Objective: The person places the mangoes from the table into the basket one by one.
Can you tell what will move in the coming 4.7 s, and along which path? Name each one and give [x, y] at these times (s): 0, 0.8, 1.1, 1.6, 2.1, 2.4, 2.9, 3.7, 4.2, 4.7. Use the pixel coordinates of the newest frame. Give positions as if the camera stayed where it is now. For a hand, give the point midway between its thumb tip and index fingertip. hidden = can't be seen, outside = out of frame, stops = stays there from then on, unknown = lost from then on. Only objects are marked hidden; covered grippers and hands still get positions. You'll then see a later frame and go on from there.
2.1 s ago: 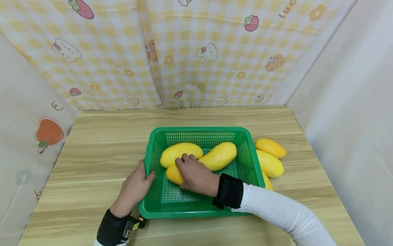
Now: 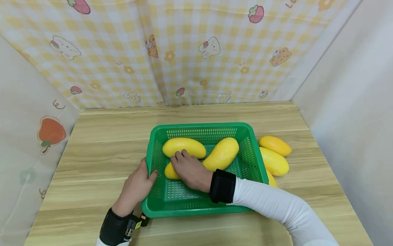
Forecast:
right hand: [172, 166] [173, 172] [173, 172] [172, 172] [196, 156] [226, 148] [267, 146] [275, 156] [268, 159] [266, 160]

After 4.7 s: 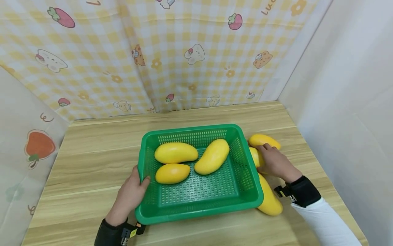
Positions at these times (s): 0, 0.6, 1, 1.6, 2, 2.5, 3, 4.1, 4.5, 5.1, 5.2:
long yellow mango: [259, 159] [270, 148] [267, 148] [227, 165] [221, 168] [217, 170] [216, 168] [212, 172] [213, 176] stops
right hand: [256, 158] [276, 152] [274, 151] [232, 167] [225, 169] [219, 172] [217, 171] [213, 177] [214, 180] stops

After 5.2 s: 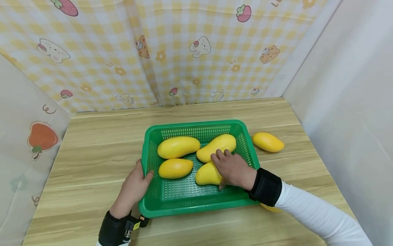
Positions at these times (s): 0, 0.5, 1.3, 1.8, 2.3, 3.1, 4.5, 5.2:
large yellow mango: [270, 206] [270, 206] [270, 206] [270, 206] [270, 206] [270, 206] [270, 206] [273, 193]
right hand: [216, 178] [216, 176] [216, 171] [215, 174] [213, 173] [233, 153] [259, 149] [255, 178]

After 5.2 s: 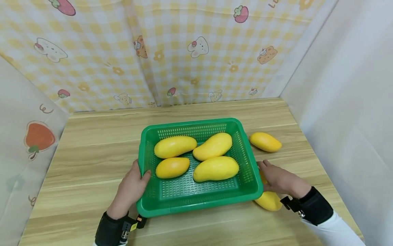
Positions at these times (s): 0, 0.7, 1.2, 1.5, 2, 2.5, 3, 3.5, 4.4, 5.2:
large yellow mango: [267, 192] [271, 185] [281, 175] [273, 168] [232, 170] [207, 178] [187, 186] [179, 187] [174, 187] [175, 188]
right hand: [252, 178] [260, 174] [274, 163] [267, 158] [224, 165] [197, 177] [175, 187] [164, 190] [160, 190] [169, 181]

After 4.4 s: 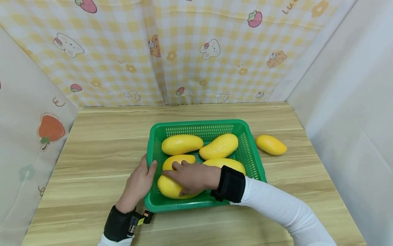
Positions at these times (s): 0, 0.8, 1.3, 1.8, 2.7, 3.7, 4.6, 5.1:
small orange-yellow mango: [271, 145] [271, 145] [271, 145] [271, 145] [271, 143] [272, 142] [267, 146] [253, 154]
right hand: [167, 186] [177, 178] [237, 139] [271, 139] [270, 144] [271, 144] [264, 145] [252, 157]

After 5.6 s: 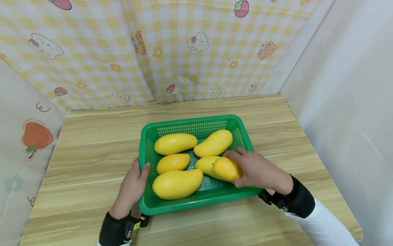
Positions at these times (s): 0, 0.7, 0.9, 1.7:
small orange-yellow mango: [229, 169] [227, 179] stops
right hand: [226, 170] [225, 180] [226, 179] [224, 183]

